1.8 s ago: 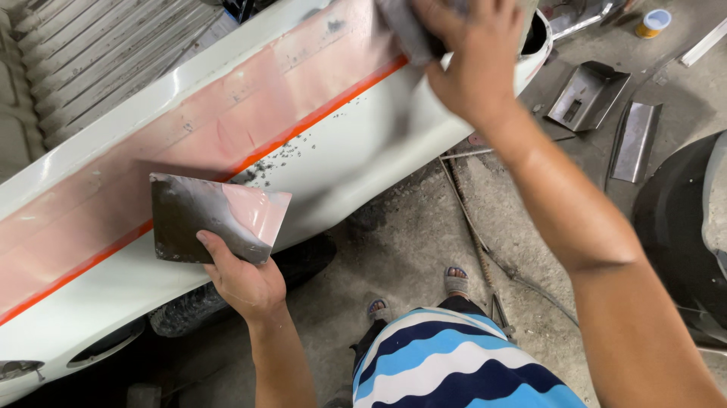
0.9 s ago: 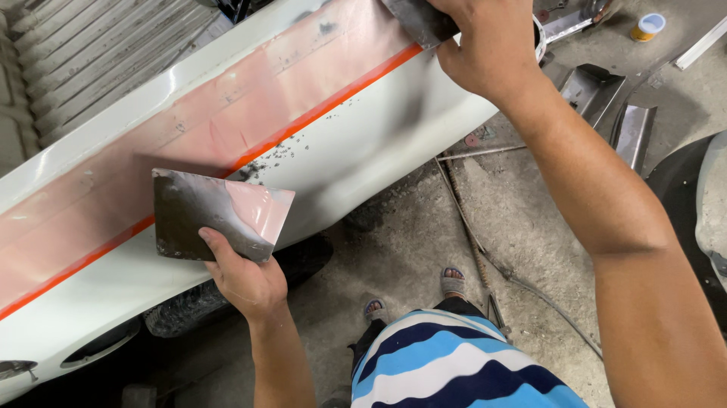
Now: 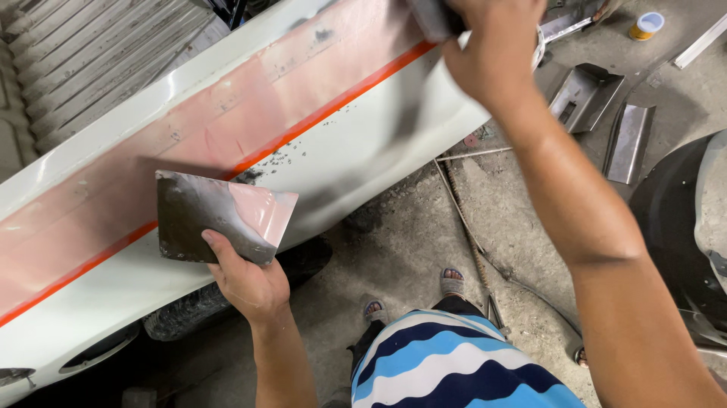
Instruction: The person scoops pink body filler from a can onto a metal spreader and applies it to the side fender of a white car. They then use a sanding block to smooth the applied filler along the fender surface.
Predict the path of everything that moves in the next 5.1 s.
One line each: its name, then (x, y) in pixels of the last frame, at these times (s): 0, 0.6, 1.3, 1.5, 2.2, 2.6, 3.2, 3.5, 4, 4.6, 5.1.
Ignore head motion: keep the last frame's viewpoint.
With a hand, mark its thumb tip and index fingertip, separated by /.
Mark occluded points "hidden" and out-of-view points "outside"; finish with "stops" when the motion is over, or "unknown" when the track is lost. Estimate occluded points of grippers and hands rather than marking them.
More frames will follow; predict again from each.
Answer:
metal plate with pink filler: (223, 218) (229, 199) (238, 168) (243, 180) (247, 172) (245, 178) (242, 185) (251, 177) (325, 125) (245, 141) (249, 145)
dark gray metal spreader: (443, 14) (411, 94) (467, 5) outside (466, 2) (448, 29) outside (472, 35) (433, 125) outside (449, 62)
left hand: (206, 237)/(202, 209) (220, 217)/(227, 191) (229, 194)/(225, 172) (233, 198)/(221, 177) (238, 193)/(221, 168) (238, 194)/(223, 168) (235, 200)/(224, 179) (242, 196)/(225, 172) (328, 146)/(328, 131) (240, 164)/(224, 139) (243, 166)/(227, 140)
right hand: (438, 53)/(428, 8) (428, 133)/(383, 95) (485, 46)/(457, 0) (495, 22)/outside (477, 49)/outside (446, 79)/(426, 22) (497, 33)/outside (466, 78)/(448, 28) (451, 166)/(409, 132) (483, 30)/outside (447, 101)/(423, 64)

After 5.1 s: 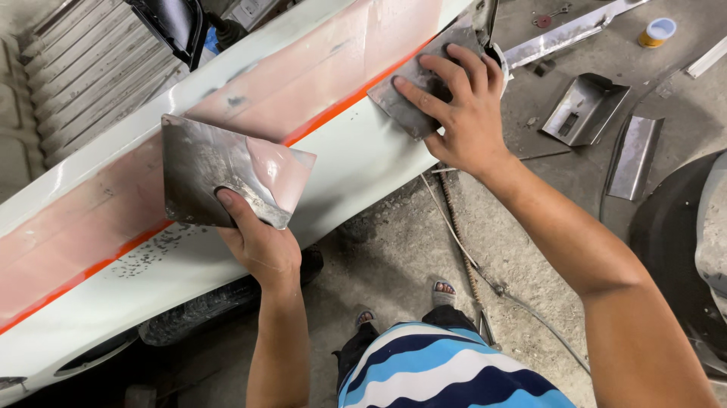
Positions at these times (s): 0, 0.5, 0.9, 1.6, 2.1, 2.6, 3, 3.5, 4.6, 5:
metal plate with pink filler: (231, 175) (227, 179) (230, 180) (228, 189) (240, 183) (244, 182) (242, 183) (243, 186) (442, 205) (405, 207)
dark gray metal spreader: (429, 84) (425, 76) (422, 69) (482, 1) (459, 61) outside (458, 66) outside (551, 213) outside
left hand: (221, 199)/(212, 169) (218, 201)/(212, 173) (219, 200)/(206, 174) (220, 206)/(209, 179) (226, 203)/(217, 173) (232, 203)/(227, 172) (231, 204)/(228, 173) (230, 205)/(225, 175) (413, 187)/(445, 181) (376, 200)/(408, 185)

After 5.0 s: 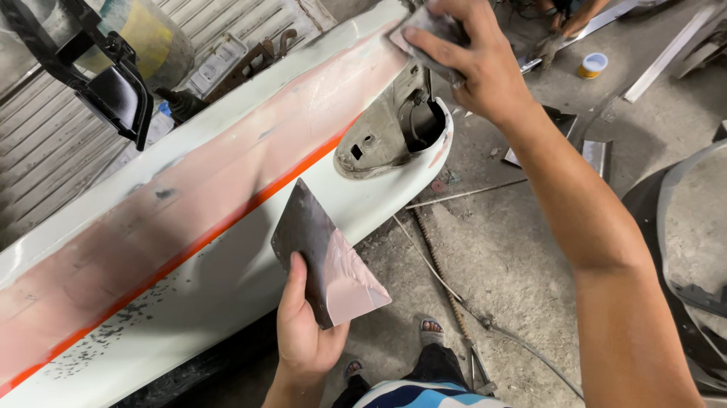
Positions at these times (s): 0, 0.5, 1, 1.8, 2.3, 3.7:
metal plate with pink filler: (324, 258) (317, 259) (304, 290) (213, 377) (198, 396) (188, 406)
dark gray metal spreader: (437, 41) (438, 79) (365, 218) (260, 98) (101, 200) outside
left hand: (294, 257)/(323, 238) (285, 258)/(315, 237) (278, 287)/(306, 271) (184, 390)/(201, 359) outside/(189, 381) outside/(196, 395)
right hand: (435, 61)/(416, 40) (423, 104)/(410, 89) (376, 234)/(336, 225) (277, 121)/(227, 110) (109, 230)/(42, 215) outside

